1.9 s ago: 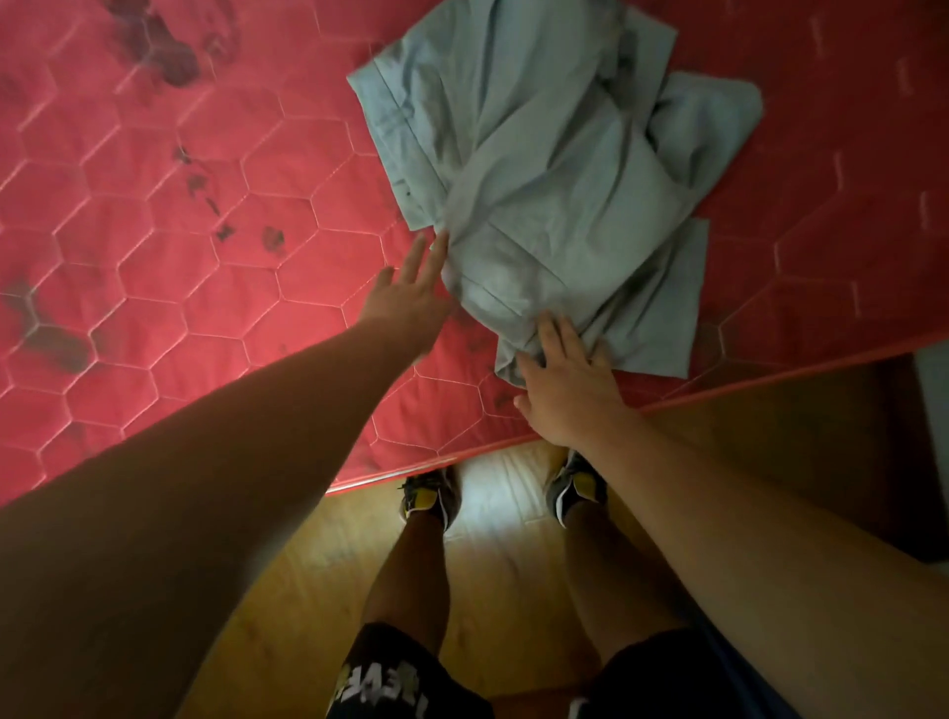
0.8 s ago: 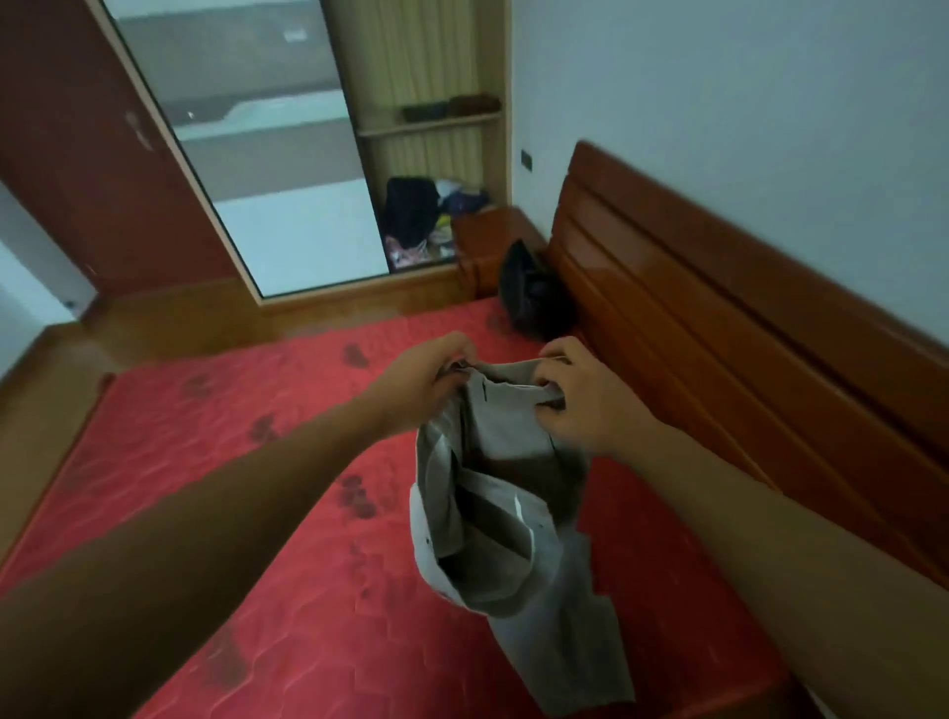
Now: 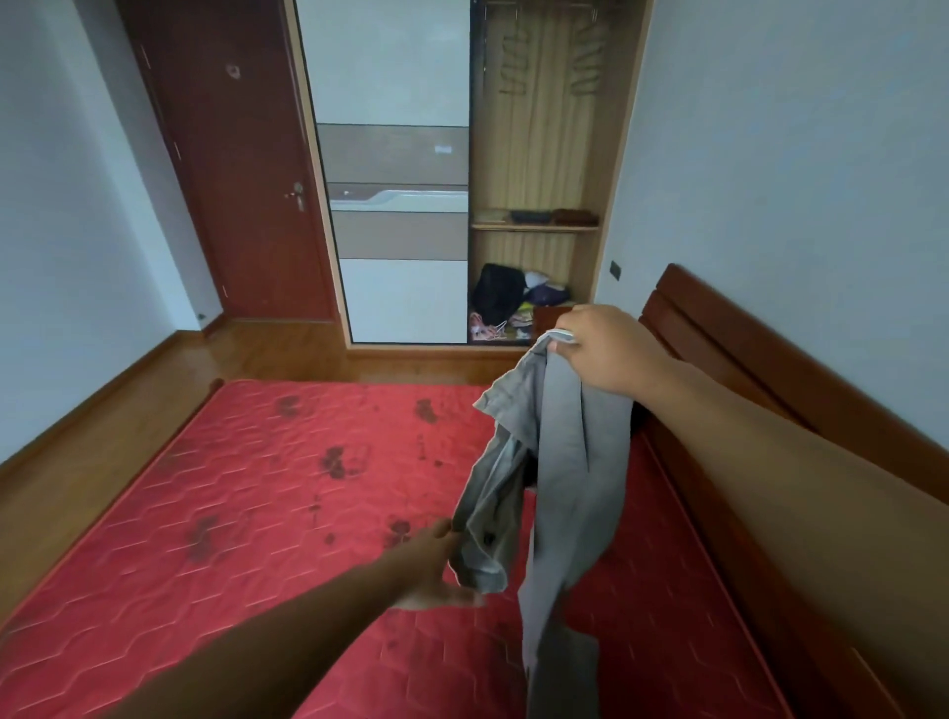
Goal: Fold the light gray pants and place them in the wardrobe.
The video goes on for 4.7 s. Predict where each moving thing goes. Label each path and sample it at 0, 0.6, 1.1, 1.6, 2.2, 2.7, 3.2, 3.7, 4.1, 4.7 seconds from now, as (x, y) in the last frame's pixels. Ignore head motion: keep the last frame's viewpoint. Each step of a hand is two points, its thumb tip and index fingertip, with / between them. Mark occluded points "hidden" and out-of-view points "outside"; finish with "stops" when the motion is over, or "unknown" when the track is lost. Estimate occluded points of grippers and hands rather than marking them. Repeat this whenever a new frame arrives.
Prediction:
light gray pants: (552, 489) (568, 492) (498, 458) (456, 317) (492, 361) (492, 419) (485, 463) (466, 476) (482, 477) (514, 459)
left hand: (488, 601)/(476, 530) (442, 464)/(419, 473) (366, 317)/(337, 332) (305, 108)/(318, 133) (330, 228)/(314, 211) (410, 306)/(404, 310) (418, 365)/(454, 363) (467, 362)/(490, 346) (460, 376)/(486, 337) (472, 402)/(487, 359)
right hand: (554, 343)/(573, 357) (587, 351)/(600, 364) (597, 327)/(619, 344) (616, 150)/(648, 176) (627, 196)/(606, 195) (580, 282)/(580, 294) (560, 357)/(523, 351) (513, 369)/(478, 353) (488, 367)/(490, 336) (529, 317)/(537, 305)

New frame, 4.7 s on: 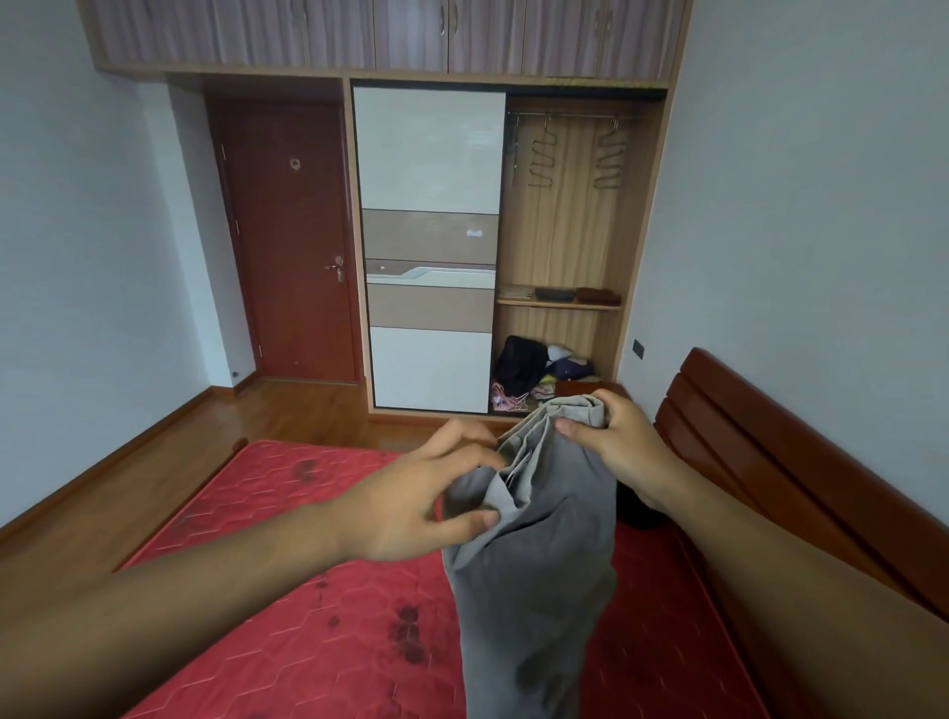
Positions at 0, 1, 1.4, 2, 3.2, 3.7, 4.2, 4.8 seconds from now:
light gray pants: (534, 563) (507, 561) (472, 573) (472, 564) (479, 544) (427, 521) stops
left hand: (494, 512)/(511, 467) (454, 434)/(428, 428) (425, 453)/(391, 444) (432, 427)/(403, 426) (419, 377)/(403, 368) (367, 347)/(387, 307) (425, 402)/(429, 380) (444, 399)/(451, 374)
right hand: (553, 419)/(561, 407) (575, 467)/(586, 450) (571, 488)/(620, 492) (543, 413)/(551, 443) (589, 413)/(548, 411) (517, 390)/(519, 352) (453, 375)/(458, 345) (512, 516)/(502, 505)

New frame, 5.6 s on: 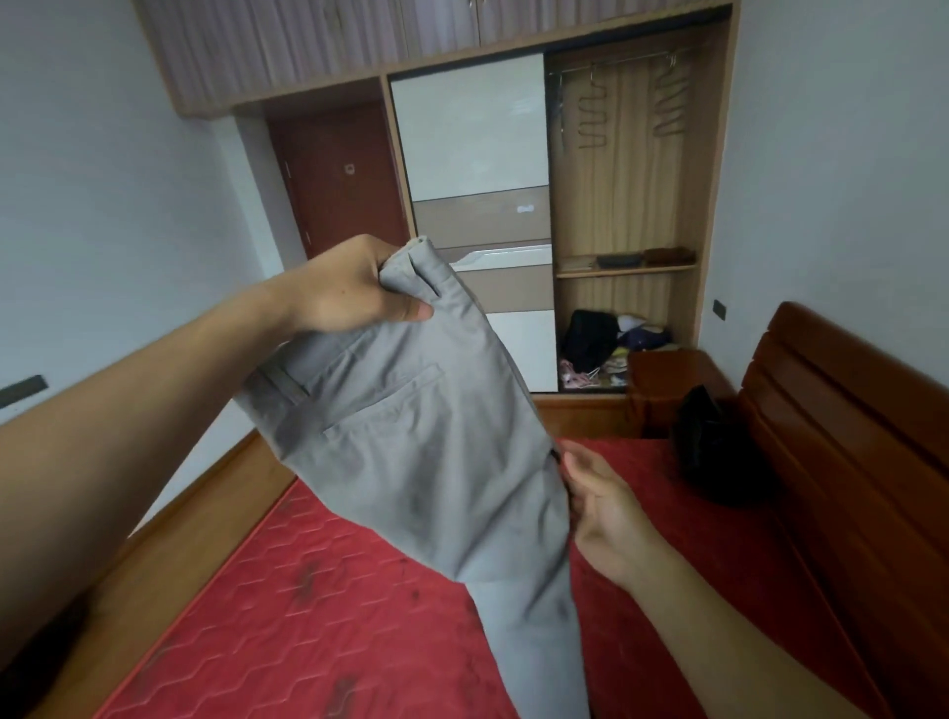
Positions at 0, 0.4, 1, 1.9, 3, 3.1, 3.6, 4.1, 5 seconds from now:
light gray pants: (460, 474) (436, 482) (434, 483) (435, 449) (422, 467) (447, 469) (520, 480) (534, 459) outside
left hand: (425, 315)/(423, 305) (402, 326)/(395, 315) (400, 324)/(397, 315) (297, 298)/(299, 297) (338, 319)/(351, 313) (327, 328)/(350, 315) (323, 342)/(331, 314) (256, 277)/(273, 239) (466, 550)/(478, 539)
right hand: (564, 457)/(552, 453) (573, 448)/(578, 434) (587, 438)/(542, 462) (498, 429)/(495, 442) (354, 353)/(359, 326) (372, 352)/(372, 331) (460, 361)/(456, 331) (450, 307)/(432, 276) (570, 565)/(564, 560)

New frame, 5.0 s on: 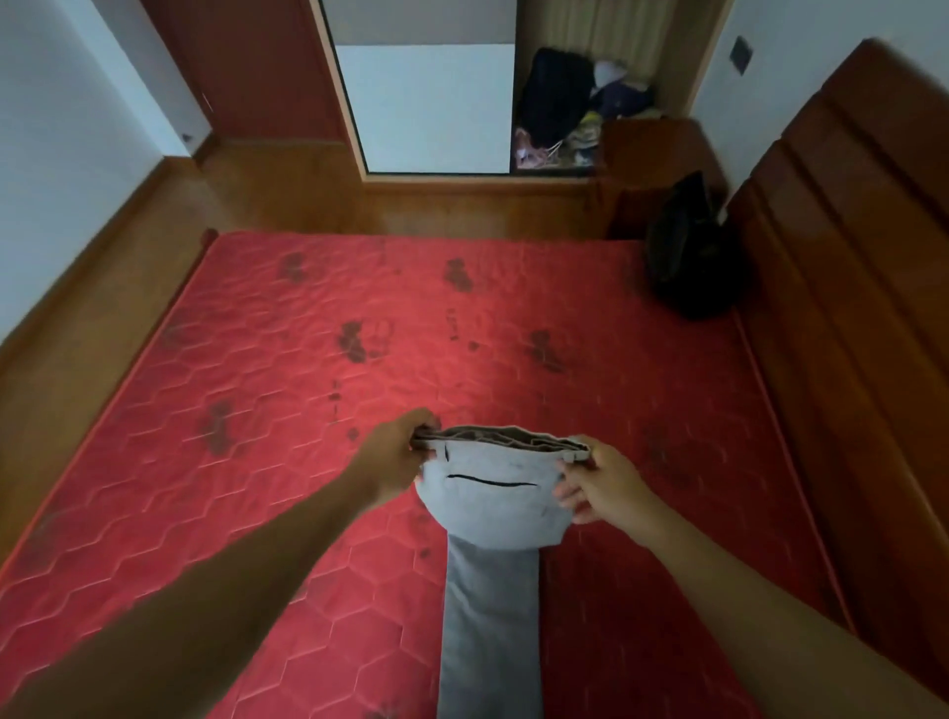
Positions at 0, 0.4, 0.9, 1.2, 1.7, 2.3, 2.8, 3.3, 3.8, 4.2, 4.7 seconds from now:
light gray pants: (494, 549) (497, 473) (500, 508) (500, 508) (500, 508) (500, 508) (500, 508) (492, 524) (497, 527) (496, 490) (502, 433)
left hand: (416, 454)/(433, 442) (438, 329)/(441, 299) (455, 506)/(458, 482) (472, 509)/(472, 483) (480, 507)/(478, 482) (467, 657)/(469, 623) outside/(444, 704) outside outside (445, 711)/(460, 702) (447, 589)/(434, 584)
right hand: (565, 469)/(558, 463) (546, 316)/(549, 302) (532, 518)/(538, 519) (501, 512)/(505, 487) (492, 503)/(500, 477) (505, 666)/(517, 626) outside/(541, 714) outside outside (543, 716)/outside (527, 593)/(534, 582)

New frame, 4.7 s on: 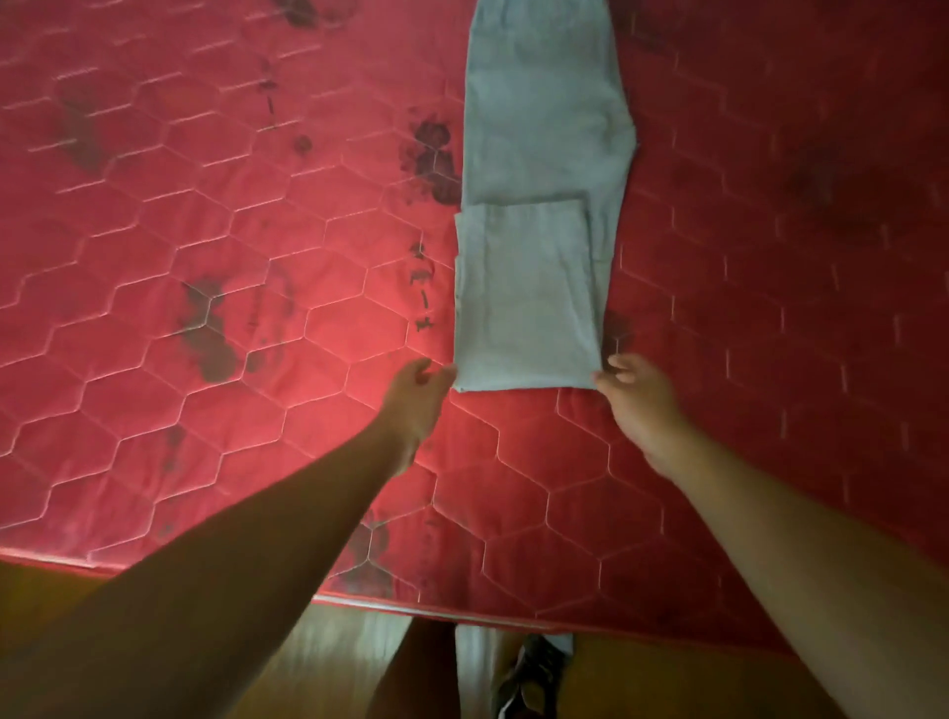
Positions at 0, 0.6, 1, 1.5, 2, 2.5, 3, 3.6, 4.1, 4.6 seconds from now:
light gray pants: (537, 200) (547, 229) (540, 251) (538, 260) (542, 260) (538, 245) (543, 208) (543, 178) (545, 229) (539, 328)
left hand: (459, 363)/(437, 362) (483, 342)/(471, 318) (482, 346)/(486, 353) (486, 305)/(479, 302) (482, 263)/(477, 248) (485, 287)/(467, 273) (492, 232)/(497, 199) (486, 277)/(486, 271) (477, 334)/(489, 341) (467, 447)/(481, 463)
right hand: (594, 375)/(603, 363) (563, 323)/(568, 315) (570, 360)/(563, 363) (569, 316)/(565, 325) (572, 255)/(565, 249) (572, 290)/(582, 279) (575, 245)/(560, 236) (573, 279)/(572, 280) (585, 367)/(577, 353) (578, 498)/(568, 480)

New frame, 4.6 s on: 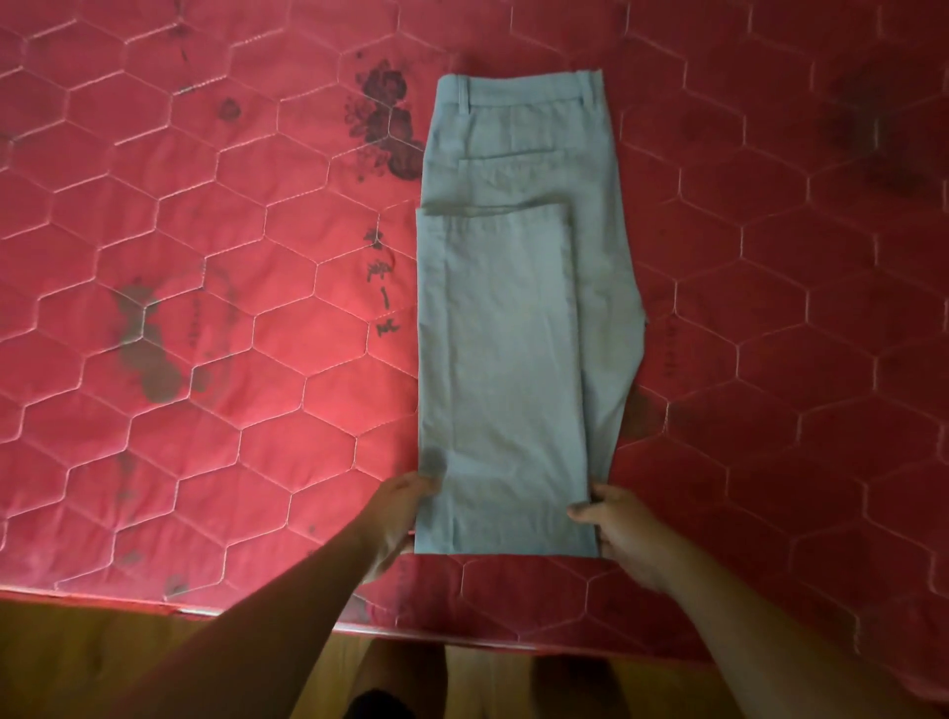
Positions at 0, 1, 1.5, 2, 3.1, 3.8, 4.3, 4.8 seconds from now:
light gray pants: (523, 319) (523, 284) stops
left hand: (439, 470)/(457, 484) (462, 112)/(469, 106) (437, 119)/(443, 81) (505, 225)/(496, 175) (487, 446)/(489, 379) (507, 178)/(488, 123) (496, 220)/(486, 164) (464, 413)/(450, 354)
right hand: (564, 520)/(554, 497) (570, 121)/(563, 142) (572, 110)/(566, 114) (533, 246)/(545, 192) (551, 464)/(548, 388) (522, 176)/(547, 112) (536, 217)/(554, 171) (575, 425)/(604, 368)

